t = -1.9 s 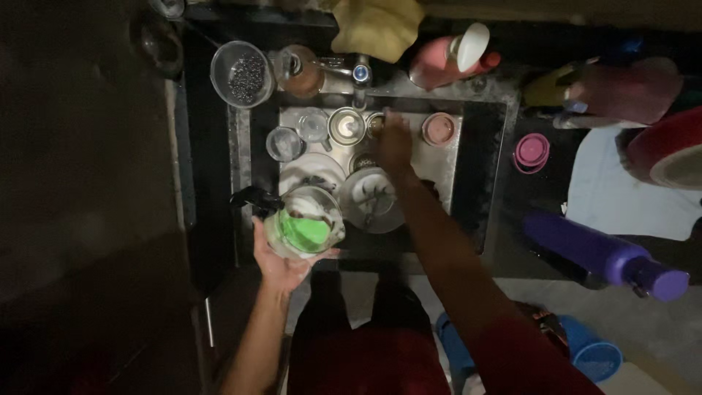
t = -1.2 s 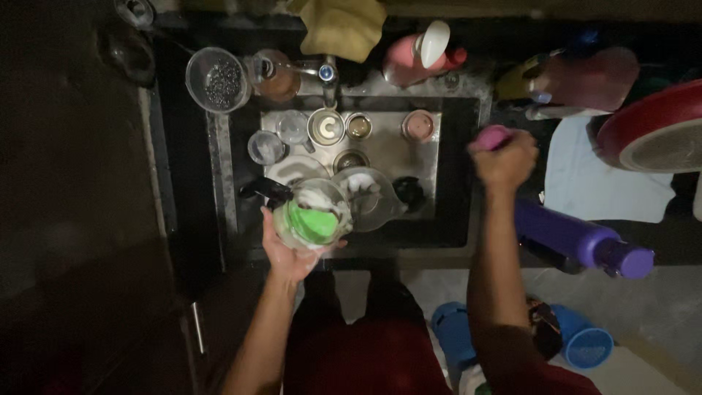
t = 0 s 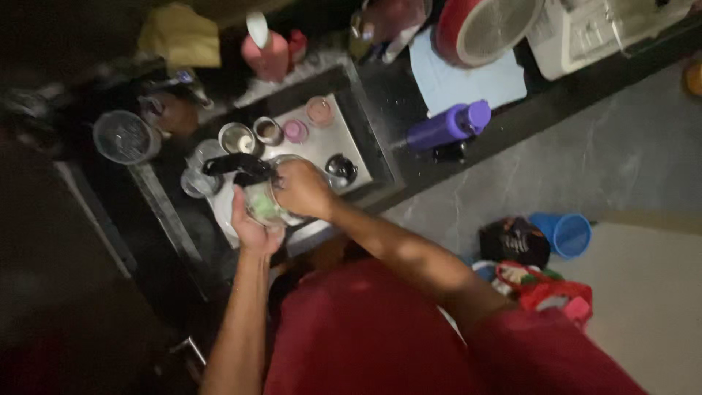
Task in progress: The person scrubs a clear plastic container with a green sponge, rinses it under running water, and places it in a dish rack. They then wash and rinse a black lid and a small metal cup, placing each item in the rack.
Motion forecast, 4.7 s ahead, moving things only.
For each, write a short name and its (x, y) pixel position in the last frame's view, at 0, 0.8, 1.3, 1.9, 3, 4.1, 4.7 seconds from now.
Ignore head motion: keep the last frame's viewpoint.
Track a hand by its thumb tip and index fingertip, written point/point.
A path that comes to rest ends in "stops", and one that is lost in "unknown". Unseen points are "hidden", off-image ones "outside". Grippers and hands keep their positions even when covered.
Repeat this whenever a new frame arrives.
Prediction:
clear jug with black handle: (267, 200) (271, 186) (333, 134) (332, 143) stops
green sponge: (262, 205) (268, 192) (326, 135) (333, 145) stops
small black metal cup with yellow interior: (445, 153) (445, 153) (445, 153) (448, 174) (318, 231) (271, 171) (270, 172)
small black screw cap: (461, 150) (461, 150) (461, 150) hidden (334, 221) (315, 140) (335, 156)
left hand: (239, 187)/(272, 180) (228, 190)/(271, 180) (266, 212)/(279, 213) (295, 180)/(300, 179) (326, 261)/(328, 207) (287, 180)/(261, 158) (275, 191)/(255, 179)
right hand: (278, 196)/(279, 194) (294, 228)/(284, 208) (330, 153)/(332, 151) (436, 165)/(456, 158) (320, 229)/(303, 223) (316, 159)/(305, 129) (333, 177)/(325, 151)

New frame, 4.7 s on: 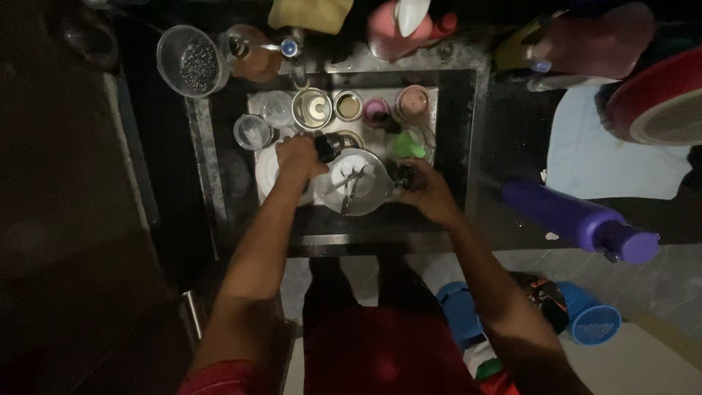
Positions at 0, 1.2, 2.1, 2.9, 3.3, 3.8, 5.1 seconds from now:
clear jug with black handle: (409, 144) (409, 144) (412, 164) (354, 211) (334, 196) (328, 196) (311, 192)
green sponge: (408, 145) (408, 145) (410, 166) (334, 232) (319, 199) (307, 222) (306, 231)
small black screw cap: (407, 177) (375, 96) (380, 103) hidden hidden hidden hidden
left hand: (322, 172)/(308, 147) (338, 145)/(311, 127) (381, 177)/(356, 154) (325, 187)/(298, 183) (300, 195)/(282, 145) (287, 211)/(284, 149) (242, 175)/(307, 165)
right hand: (393, 197)/(397, 162) (363, 109)/(383, 90) (424, 154)/(423, 149) (347, 276)/(341, 220) (319, 261)/(313, 203) (314, 261)/(295, 229) (327, 312)/(319, 257)

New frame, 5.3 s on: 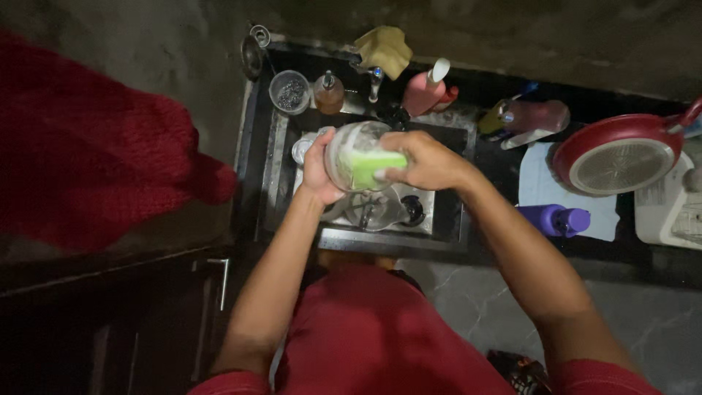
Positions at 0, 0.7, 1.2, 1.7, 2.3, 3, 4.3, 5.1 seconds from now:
clear jug with black handle: (360, 156) (367, 142) (366, 145) (367, 157) (350, 133) (385, 130) (380, 152) (382, 147)
green sponge: (373, 166) (374, 155) (377, 163) (385, 155) (403, 126) (398, 110) (416, 125) (426, 136)
left hand: (331, 129)/(372, 131) (342, 114)/(377, 121) (335, 123)/(366, 121) (338, 133)/(372, 134) (329, 132)/(344, 127) (396, 143)/(370, 122) (361, 144)/(387, 140) (362, 144)/(383, 136)
right hand: (384, 181)/(367, 154) (385, 168)/(376, 154) (385, 180)/(379, 166) (407, 183)/(397, 175) (421, 147)/(416, 104) (402, 126)/(403, 101) (414, 134)/(410, 122) (422, 143)/(421, 132)

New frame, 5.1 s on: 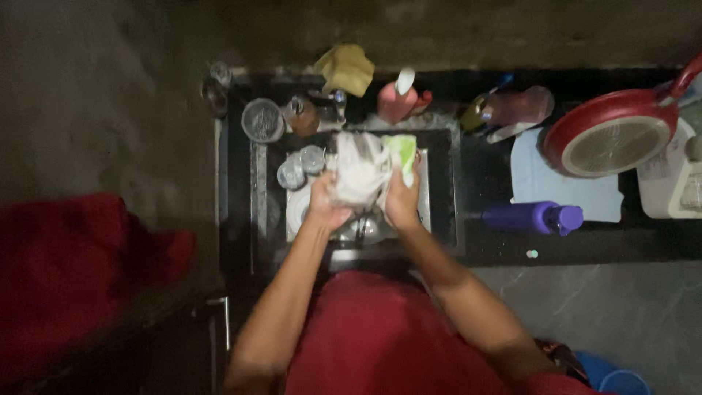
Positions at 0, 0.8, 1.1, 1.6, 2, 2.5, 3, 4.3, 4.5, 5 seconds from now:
clear jug with black handle: (359, 170) (356, 210) (345, 173) (343, 174) (331, 166) (329, 171) (357, 190) (355, 220) (361, 218) (410, 193)
green sponge: (401, 153) (377, 142) (390, 149) (399, 172) (381, 166) (377, 165) (362, 144) (407, 198) (413, 216) (446, 174)
round black lid: (408, 217) (408, 217) (408, 217) (408, 217) (408, 217) (408, 217) (408, 217) (408, 214) (405, 211) (439, 163)
left hand: (337, 171)/(358, 158) (347, 181)/(360, 179) (309, 166)/(343, 165) (313, 169)/(327, 160) (306, 166)/(310, 146) (307, 173)/(300, 149) (342, 183)/(341, 152) (335, 225)/(334, 227) (344, 220)/(344, 211) (404, 192)/(398, 177)
right hand: (398, 161)/(397, 148) (368, 152)/(369, 151) (394, 125)/(383, 136) (395, 154)/(388, 163) (380, 176)/(393, 160) (382, 177)/(382, 160) (368, 150)/(362, 146) (399, 212)/(399, 187) (401, 213)/(400, 201) (449, 159)/(455, 153)

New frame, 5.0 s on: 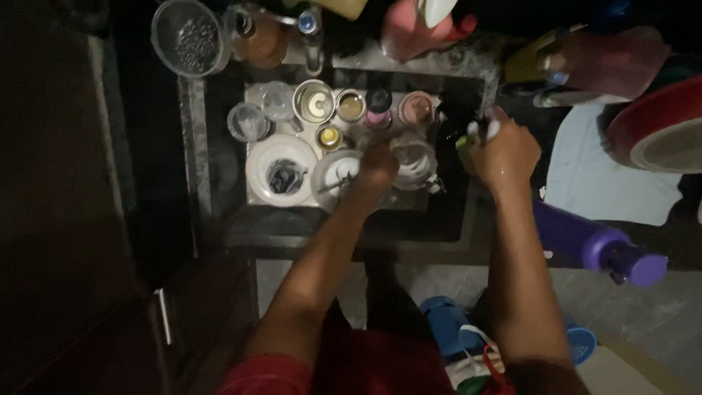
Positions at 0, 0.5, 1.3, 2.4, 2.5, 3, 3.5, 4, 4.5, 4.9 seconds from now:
clear jug with black handle: (410, 162) (405, 174) (391, 204) stops
green sponge: (466, 148) (451, 177) (297, 153) (301, 166) (293, 175) (278, 194) (379, 126) (289, 138) (289, 177) (289, 161)
round black lid: (458, 129) (424, 146) (286, 158) (277, 184) (276, 179) (280, 169) (321, 165) (282, 187) (283, 159) (291, 187)
left hand: (401, 156)/(396, 134) (398, 124)/(401, 121) (268, 133)/(314, 119) (250, 155)/(281, 112) (251, 156)/(282, 107) (246, 134)/(297, 110) (297, 156)/(309, 129) (234, 138)/(288, 109) (212, 134)/(281, 105) (237, 136)/(305, 110)
right hand: (474, 128)/(485, 118) (453, 154)/(458, 144) (297, 185)/(293, 150) (314, 182)/(307, 160) (302, 194)/(287, 171) (270, 219)/(269, 184) (370, 125)/(357, 120) (303, 176)/(304, 144) (315, 202)/(298, 181) (300, 182)/(276, 165)

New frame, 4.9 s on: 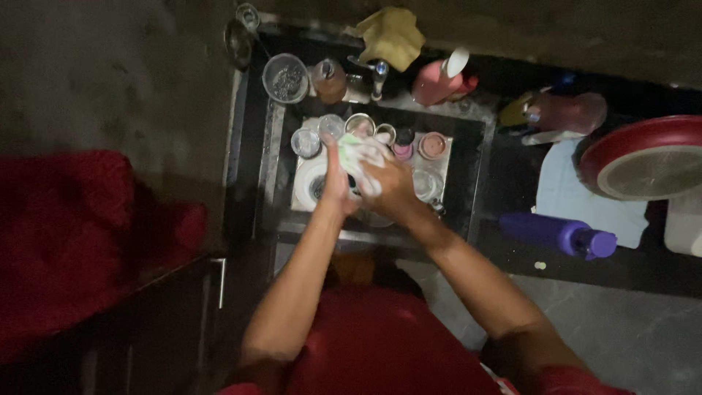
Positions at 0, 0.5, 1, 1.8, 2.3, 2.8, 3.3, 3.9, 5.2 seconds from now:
green sponge: (359, 153) (356, 165) (369, 150) (382, 134) (424, 123) (405, 167) (398, 137) (354, 142) (412, 160)
round black lid: (354, 173) (357, 154) (358, 161) (364, 158) (376, 157) (367, 174) (371, 163) (355, 168) (333, 180)
left hand: (325, 137)/(366, 127) (318, 131)/(364, 136) (318, 124)/(370, 116) (348, 134)/(349, 135) (368, 150)/(373, 139) (375, 164)/(379, 148) (367, 146)/(363, 132) (310, 133)/(360, 117) (326, 176)/(322, 166)
right hand: (363, 169)/(352, 153) (366, 171)/(358, 157) (378, 156)/(380, 140) (378, 149)/(380, 130) (439, 118)/(423, 116) (393, 154)/(387, 132) (409, 124)/(406, 112) (365, 174)/(361, 156) (416, 168)/(414, 155)

